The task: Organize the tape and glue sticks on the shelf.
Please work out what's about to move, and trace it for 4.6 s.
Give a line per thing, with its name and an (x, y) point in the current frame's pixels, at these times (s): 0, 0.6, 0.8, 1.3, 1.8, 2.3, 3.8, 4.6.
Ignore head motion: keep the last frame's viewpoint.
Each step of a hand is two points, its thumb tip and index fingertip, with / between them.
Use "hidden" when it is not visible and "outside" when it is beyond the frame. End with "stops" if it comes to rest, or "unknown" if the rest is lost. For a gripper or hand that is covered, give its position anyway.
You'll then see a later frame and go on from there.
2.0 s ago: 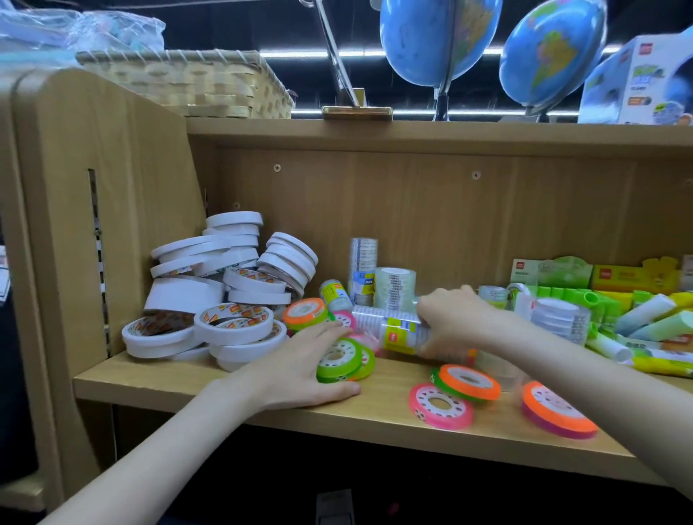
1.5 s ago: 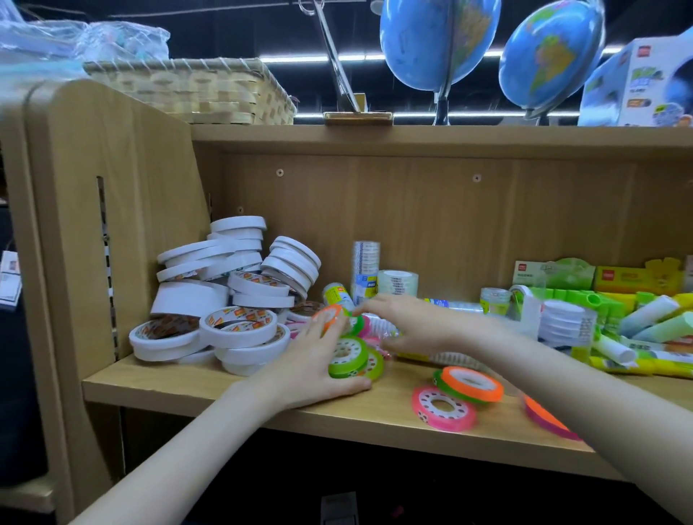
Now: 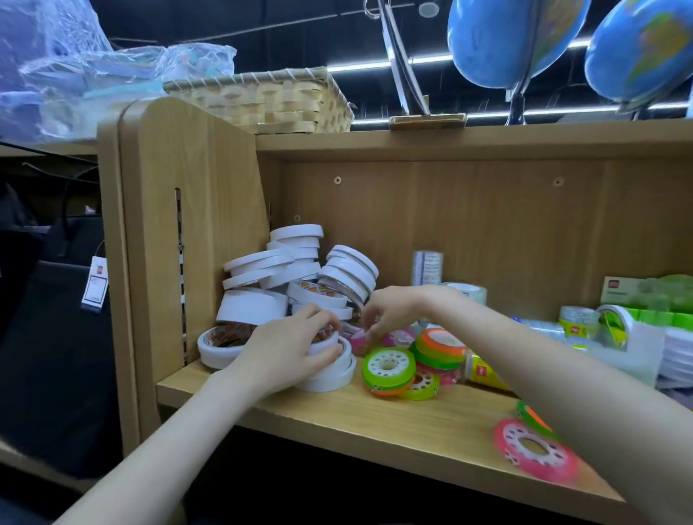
wide clear tape stack with yellow label: (678, 359) (678, 359) (678, 359) (678, 359) outside outside (611, 371) (611, 376)
clear tape rolls in plastic bag: (630, 352) (630, 352) (630, 352) (630, 352) (630, 352) (578, 289) (521, 311) (511, 313)
orange and pink tape roll pair: (690, 472) (690, 472) (690, 472) (690, 472) (690, 472) (690, 472) (690, 472) outside
pink tape roll: (357, 340) (465, 333) stops
left hand: (347, 339)/(346, 322) (422, 381)/(410, 340) (439, 377)/(429, 333) (621, 478)/(609, 429) (630, 417)/(575, 336) (600, 279)/(571, 241) (550, 307)/(534, 289) outside
right hand: (363, 338)/(365, 332) (466, 313)/(463, 312) (534, 321)/(528, 317) (668, 398)/(638, 310) (683, 286)/(690, 239) outside (586, 370)/(578, 314) outside

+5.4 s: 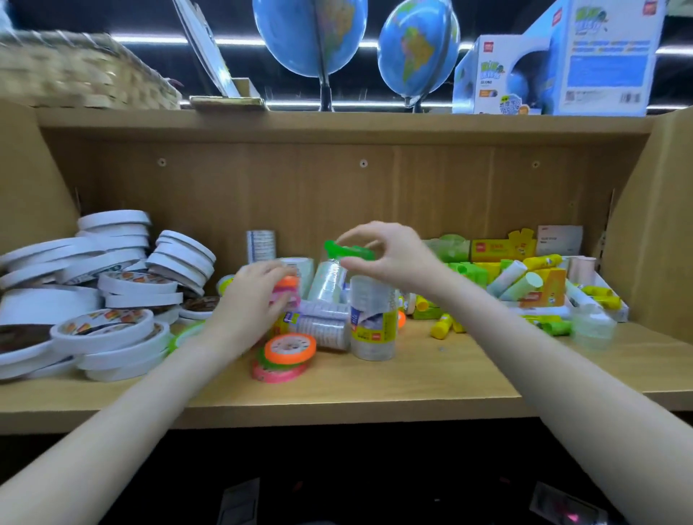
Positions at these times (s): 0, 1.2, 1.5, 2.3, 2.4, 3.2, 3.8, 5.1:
orange and pink tape roll pair: (285, 289) (270, 290) stops
green tape roll pair: (350, 252) (306, 316) stops
thin white tape roll: hidden (316, 211) (203, 256) (137, 233) stops
small clear tape bundle: (592, 327) (592, 327) (592, 327) (592, 327) (592, 327) (592, 327) (592, 327) (377, 359)
left hand: (290, 292)/(291, 270) (255, 314)/(263, 295) (138, 343)/(152, 333) (81, 314)/(65, 278) (81, 312)/(61, 272) (263, 307)/(259, 268) (430, 323)/(442, 295) (329, 355)/(332, 321)
right hand: (337, 264)/(333, 248) (321, 211)/(322, 188) (215, 253)/(210, 238) (155, 259)/(141, 243) (157, 255)/(142, 237) (417, 271)/(410, 258) (459, 315)/(447, 288) (388, 372)/(393, 316)

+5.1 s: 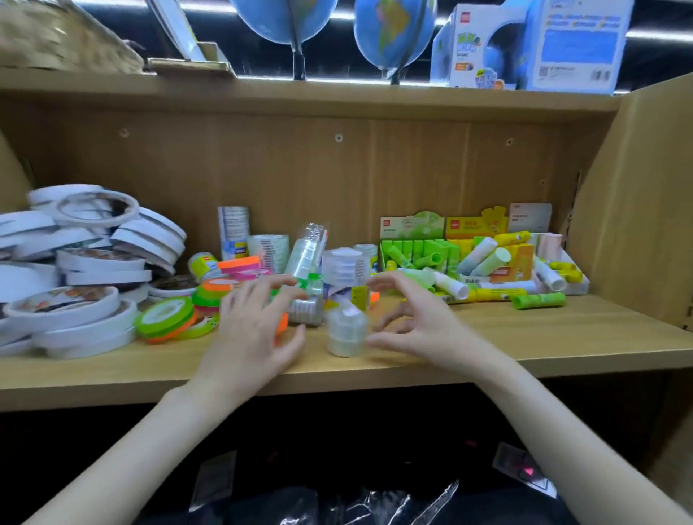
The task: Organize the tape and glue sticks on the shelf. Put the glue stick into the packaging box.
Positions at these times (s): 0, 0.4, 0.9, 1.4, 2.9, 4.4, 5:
small clear tape bundle: (346, 330) (318, 329) (311, 322) stops
green glue stick: (538, 301) (538, 301) (538, 301) (552, 317) (473, 278) stops
pale pink glue stick: hidden hidden hidden hidden (471, 271) (453, 281) (453, 281)
green glue stick: hidden hidden hidden hidden (431, 270) (436, 254) (423, 259)
left hand: (300, 328)/(304, 295) (273, 341)/(271, 295) (290, 322)/(295, 293) (455, 321)/(458, 285) (411, 276)/(412, 265) (426, 285)/(409, 271) (423, 279)/(399, 259)
right hand: (358, 343)/(363, 288) (311, 338)/(353, 276) (372, 343)/(396, 293) (514, 322)/(524, 318) (484, 284)/(478, 270) (430, 245)/(435, 232) (421, 251)/(413, 234)

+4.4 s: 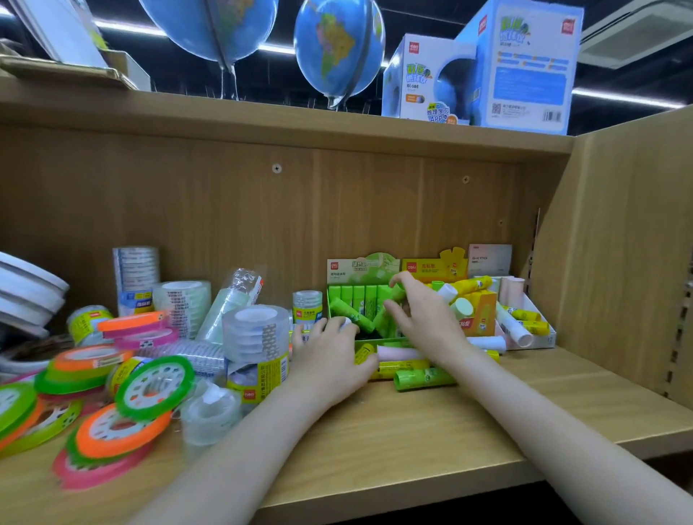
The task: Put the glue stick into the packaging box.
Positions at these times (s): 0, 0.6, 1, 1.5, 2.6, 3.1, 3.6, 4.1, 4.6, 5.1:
green glue stick: (424, 378) (424, 378) (424, 378) (424, 378) (424, 378) (424, 378) (424, 378) (424, 378) (424, 378) (403, 401)
pale green glue stick: hidden hidden hidden hidden hidden (342, 319) (356, 330) (364, 292) (428, 282) (449, 363)
green glue stick: (388, 307) (375, 310) (374, 297) (383, 290) (378, 313) stops
left hand: (376, 346)/(358, 326) (374, 337)/(348, 310) (374, 341)/(349, 312) (374, 341)/(348, 315) (375, 339)/(347, 307) (366, 339)/(348, 315) (343, 327)/(342, 311) (354, 295)/(337, 277) (446, 434)/(431, 403) (390, 386)/(387, 368)
right hand: (382, 295)/(388, 279) (373, 300)/(364, 280) (381, 283)/(385, 267) (368, 295)/(370, 287) (373, 297)/(365, 281) (361, 295)/(364, 282) (377, 287)/(370, 273) (371, 300)/(361, 289) (433, 301)/(428, 284) (457, 371)/(450, 358)

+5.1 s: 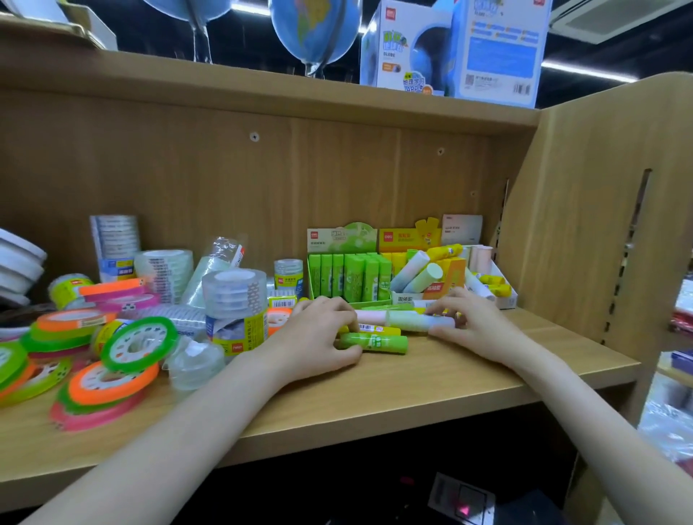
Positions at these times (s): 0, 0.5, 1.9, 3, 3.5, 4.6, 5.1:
green glue stick: (372, 343) (383, 319) hidden hidden hidden hidden hidden
pale green glue stick: (420, 322) hidden (366, 318) stops
green glue stick: hidden hidden (373, 307) (379, 276) (421, 294) (360, 272) (367, 272)
yellow glue stick: (440, 322) (440, 322) (440, 322) (440, 322) (440, 322) (355, 295) (362, 297)
left hand: (365, 341)/(363, 326) (373, 327)/(367, 305) (371, 334)/(369, 303) (367, 326)/(359, 300) (364, 325)/(357, 300) (362, 324)/(335, 278) (360, 324)/(350, 297)
right hand: (427, 328)/(421, 316) (401, 324)/(400, 312) (398, 297)/(381, 299) (396, 272)/(375, 262) (434, 300)/(442, 294) (361, 277)/(355, 278) (368, 274)/(370, 272)

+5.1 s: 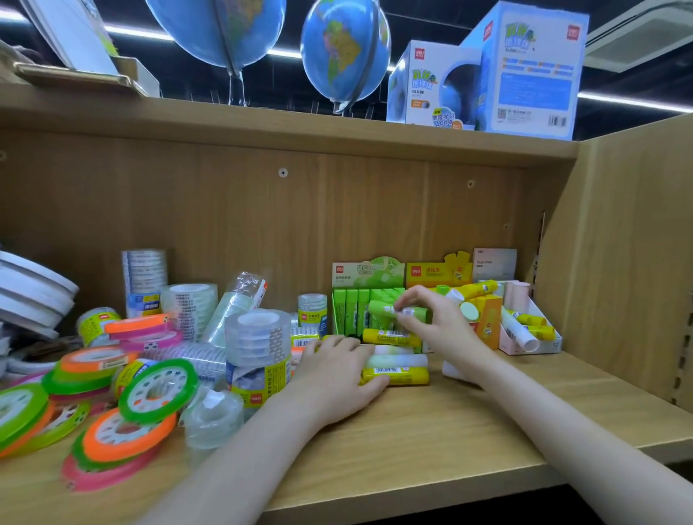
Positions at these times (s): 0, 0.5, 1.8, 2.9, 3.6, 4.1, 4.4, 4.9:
green glue stick: (396, 312) (386, 275) hidden hidden hidden hidden hidden hidden
green glue stick: hidden hidden (338, 345) (374, 310) (385, 311) stops
yellow glue stick: (395, 376) (395, 376) (395, 376) (395, 376) (395, 376) (395, 376) (404, 374) (420, 368)
white glue stick: (460, 372) (460, 372) (460, 372) (460, 372) (460, 372) (459, 384) (466, 365) (462, 356)
left hand: (389, 371)/(378, 337) (387, 370)/(372, 342) (374, 374)/(323, 343) (381, 371)/(348, 345) (379, 375)/(348, 340) (387, 373)/(365, 328) (418, 370)/(395, 323) (444, 368)/(446, 341)
right hand: (397, 314)/(399, 312) (384, 271)/(387, 249) (350, 341)/(337, 337) (355, 301)/(359, 290) (372, 291)/(369, 292) (443, 386)/(435, 362) (470, 369)/(469, 357) (443, 315)/(435, 280)

